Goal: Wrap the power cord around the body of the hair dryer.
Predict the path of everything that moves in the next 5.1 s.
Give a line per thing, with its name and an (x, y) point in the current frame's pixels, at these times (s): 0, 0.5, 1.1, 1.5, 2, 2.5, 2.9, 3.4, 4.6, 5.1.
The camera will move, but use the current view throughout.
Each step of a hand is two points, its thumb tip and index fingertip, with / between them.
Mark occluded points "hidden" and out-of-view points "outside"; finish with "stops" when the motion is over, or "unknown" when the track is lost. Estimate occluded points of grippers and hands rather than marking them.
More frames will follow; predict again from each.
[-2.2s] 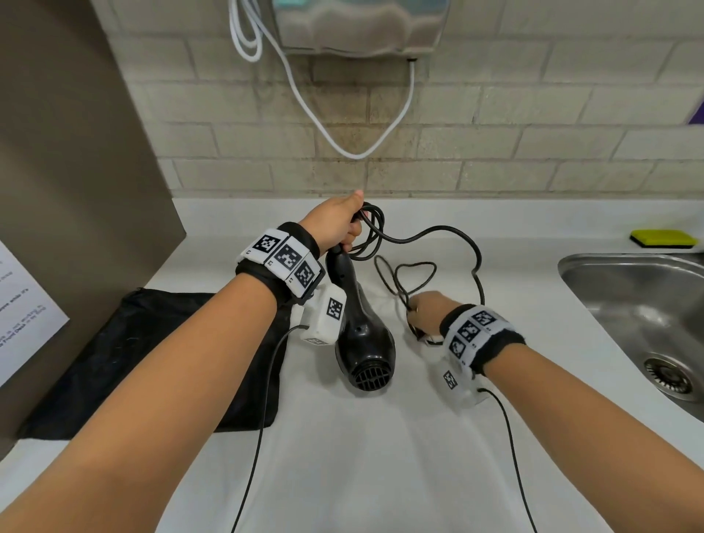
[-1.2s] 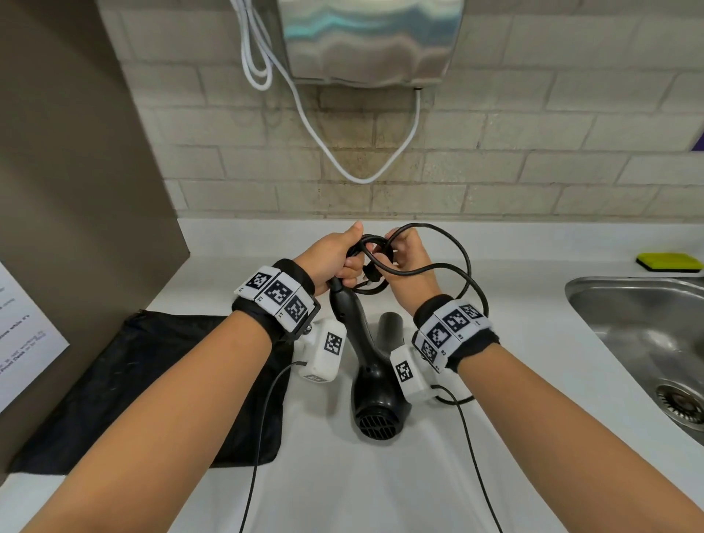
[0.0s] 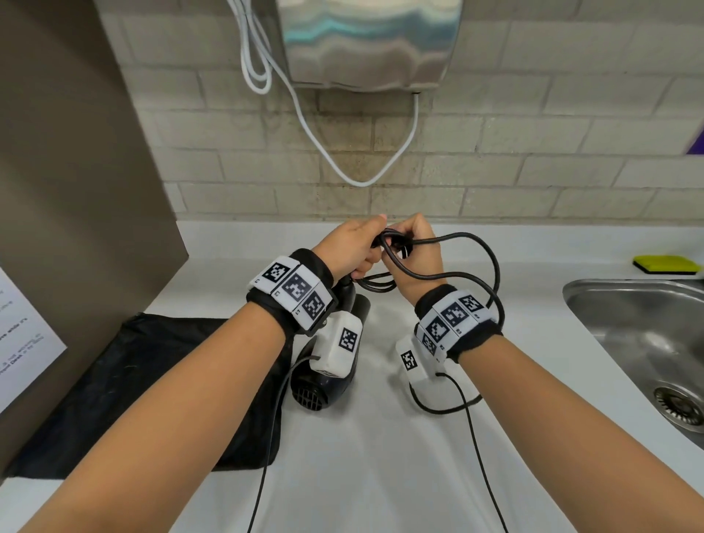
black power cord: (401, 259) (408, 256) (408, 257) (402, 247) (406, 245) (404, 245) (387, 262) (385, 261) (372, 265) (377, 265)
left hand: (383, 215)/(379, 243) (375, 205)/(382, 234) (342, 199)/(352, 223) (347, 200)/(359, 227) (362, 205)/(375, 233) (363, 205)/(377, 233) (339, 201)/(357, 226) (335, 204)/(355, 227) (334, 199)/(353, 227) (347, 202)/(364, 233)
right hand: (386, 244)/(394, 234) (402, 275)/(396, 271) (455, 323)/(459, 316) (383, 275)/(391, 227) (385, 250)/(397, 213) (384, 254)/(416, 203) (414, 268)/(408, 270) (436, 286)/(427, 291) (404, 264)/(386, 234) (413, 239)/(403, 236)

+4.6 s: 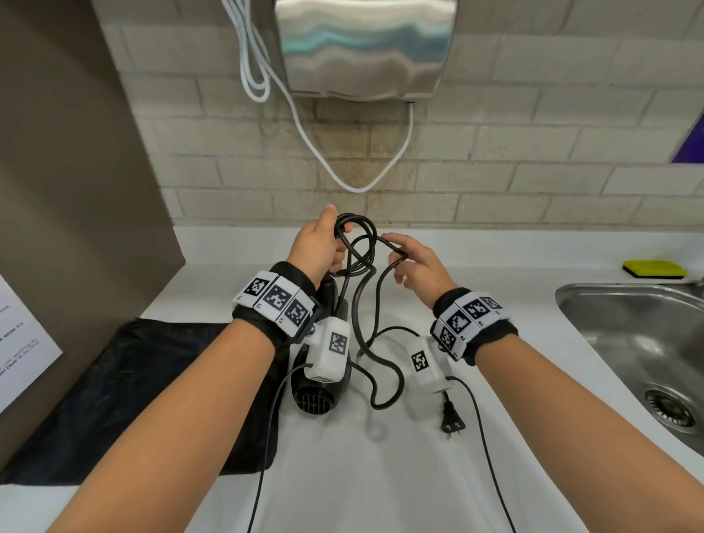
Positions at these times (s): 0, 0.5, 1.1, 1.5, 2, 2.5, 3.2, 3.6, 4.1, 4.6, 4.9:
left hand: (331, 205)/(350, 232) (345, 208)/(361, 238) (326, 208)/(342, 235) (322, 209)/(336, 238) (342, 209)/(353, 242) (338, 211)/(349, 243) (335, 203)/(349, 234) (365, 214)/(367, 250) (365, 221)/(367, 252) (364, 223)/(357, 255) (372, 228)/(370, 256)
right hand: (400, 269)/(382, 239) (409, 244)/(399, 241) (395, 276)/(388, 247) (441, 279)/(432, 283) (377, 266)/(358, 244) (436, 262)/(433, 264) (376, 270)/(375, 244) (370, 267)/(394, 230) (381, 260)/(377, 265) (397, 221)/(387, 232) (392, 195)/(387, 202)

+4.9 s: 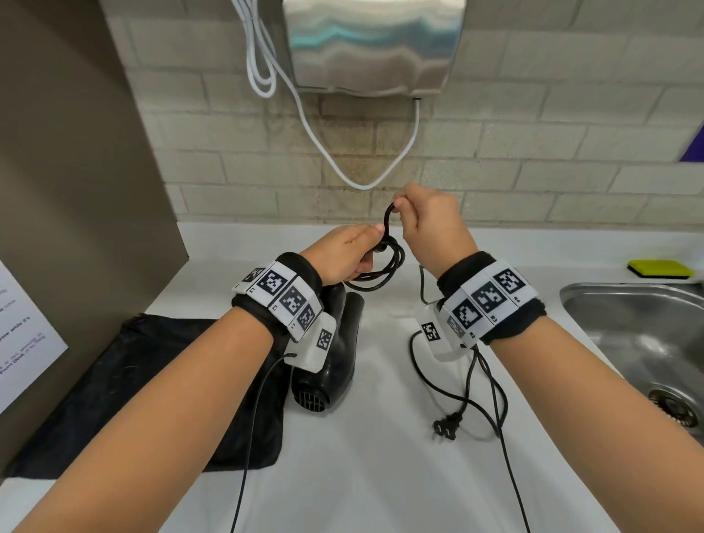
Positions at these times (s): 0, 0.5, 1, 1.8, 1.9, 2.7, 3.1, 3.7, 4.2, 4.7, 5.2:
black hair dryer: (331, 354) (335, 355) (335, 355) (344, 361) (345, 362) (323, 382) (370, 379) (365, 374) (364, 373) (367, 371) (358, 371)
black power cord: (384, 264) (396, 264) (402, 266) (409, 271) (416, 271) (424, 291) (419, 265) (421, 247) (413, 250) (408, 262) (397, 276)
left hand: (380, 225)/(377, 253) (394, 221)/(393, 252) (392, 219)/(401, 248) (407, 225)/(401, 251) (407, 224)/(402, 248) (409, 244)/(403, 273) (406, 215)/(403, 250) (401, 214)/(411, 243) (395, 212)/(404, 242) (397, 225)/(411, 247) (360, 214)/(374, 243)
right hand: (400, 192)/(395, 199) (410, 200)/(407, 212) (412, 216)/(407, 238) (413, 258)/(404, 254) (430, 267)/(426, 255) (425, 343)/(420, 330) (415, 272)/(418, 293) (415, 244)/(433, 239) (411, 248)/(430, 235) (411, 228)/(395, 234) (457, 286)/(459, 295)

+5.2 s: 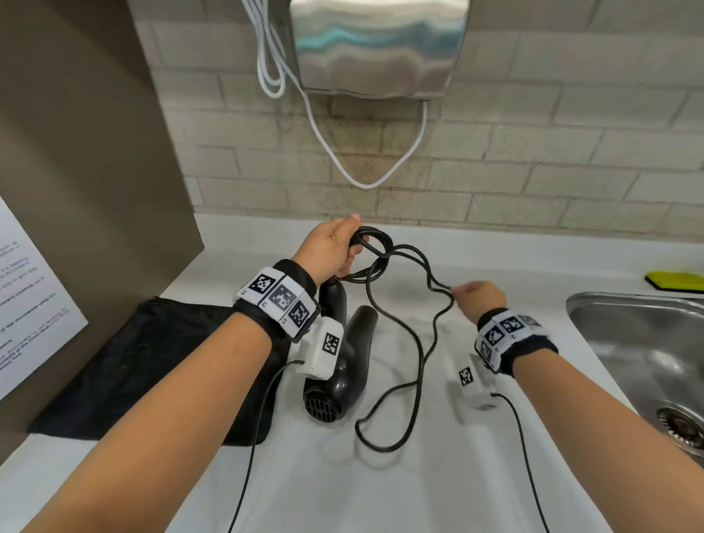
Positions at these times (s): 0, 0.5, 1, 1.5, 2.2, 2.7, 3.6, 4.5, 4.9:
black power cord: (391, 275) (384, 279) (385, 270) (383, 268) (383, 269) (378, 262) (383, 260) stops
left hand: (354, 213)/(364, 242) (357, 213)/(370, 242) (342, 213)/(356, 240) (353, 213)/(367, 240) (354, 212)/(371, 238) (333, 210)/(352, 232) (342, 210)/(348, 238) (356, 210)/(368, 234) (356, 211)/(374, 235)
right hand: (453, 288)/(455, 297) (394, 269)/(384, 252) (461, 303)/(459, 306) (392, 283)/(372, 257) (411, 277)/(399, 280) (420, 293)/(427, 271) (457, 317)/(454, 314) (408, 233)/(422, 209) (400, 264)/(404, 255)

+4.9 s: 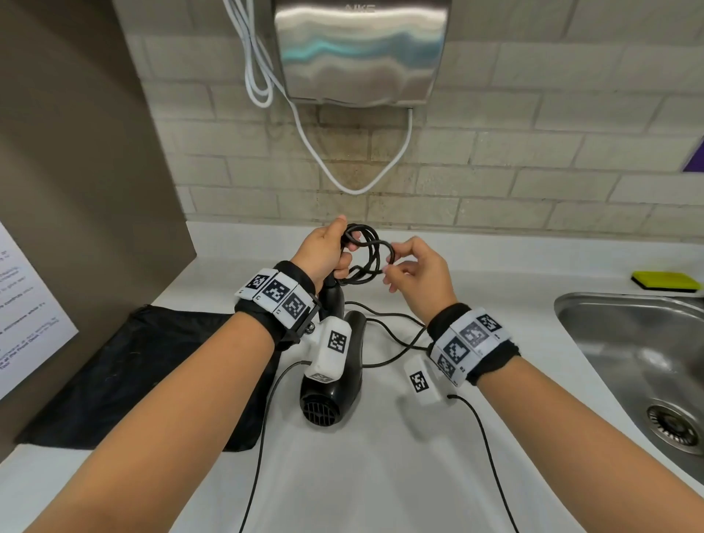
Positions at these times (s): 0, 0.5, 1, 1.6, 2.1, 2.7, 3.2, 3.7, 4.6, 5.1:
black power cord: (368, 259) (374, 265) (389, 271) (396, 279) (388, 273) (392, 272) (390, 273) (383, 268) (393, 257) (405, 264)
left hand: (342, 216)/(359, 239) (363, 220)/(372, 248) (384, 231)/(389, 256) (395, 244)/(401, 251) (381, 228)/(390, 242) (370, 223)/(383, 234) (374, 223)/(387, 236) (360, 226)/(372, 230) (366, 224)/(379, 232) (379, 229)/(397, 234)
right hand: (386, 268)/(389, 258) (371, 284)/(394, 247) (399, 267)/(379, 252) (417, 223)/(415, 239) (396, 246)/(392, 264) (428, 292)/(425, 277) (428, 361)/(421, 354) (423, 339)/(424, 346) (392, 258)/(400, 255) (393, 265)/(390, 261)

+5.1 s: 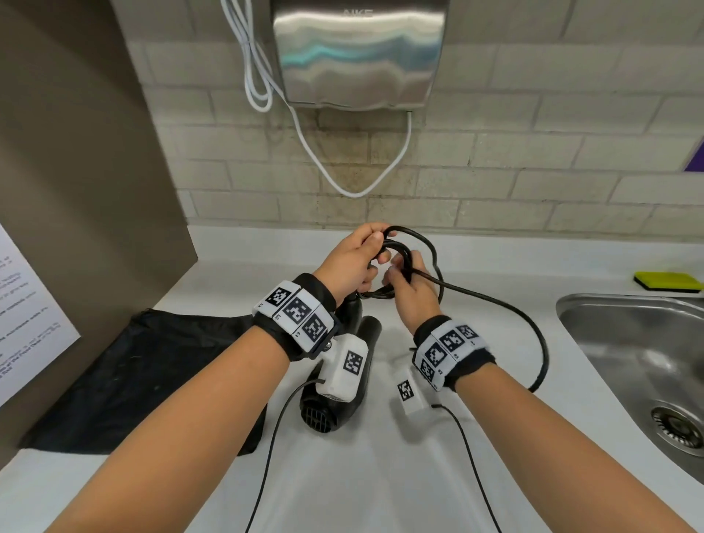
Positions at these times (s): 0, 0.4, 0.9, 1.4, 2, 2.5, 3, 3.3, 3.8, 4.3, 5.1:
black power cord: (405, 267) (395, 276) (394, 274) (401, 270) (394, 269) (384, 270) (384, 271) (386, 274) (395, 267) (381, 262) (381, 258)
left hand: (377, 232)/(396, 237) (360, 223)/(374, 234) (366, 223)/(381, 233) (380, 230)/(394, 240) (359, 225)/(379, 226) (352, 220)/(371, 225) (355, 221)/(373, 228) (360, 223)/(375, 231) (373, 226)/(388, 236) (331, 221)/(349, 228) (340, 219)/(354, 226)
right hand: (393, 268)/(389, 263) (427, 372)/(434, 366) (396, 293)/(389, 264) (385, 263)/(391, 255) (414, 294)/(417, 304) (390, 286)/(394, 301) (399, 285)/(396, 279) (395, 284)/(398, 285) (398, 270)/(391, 264) (480, 303)/(479, 302) (423, 255)/(418, 242)

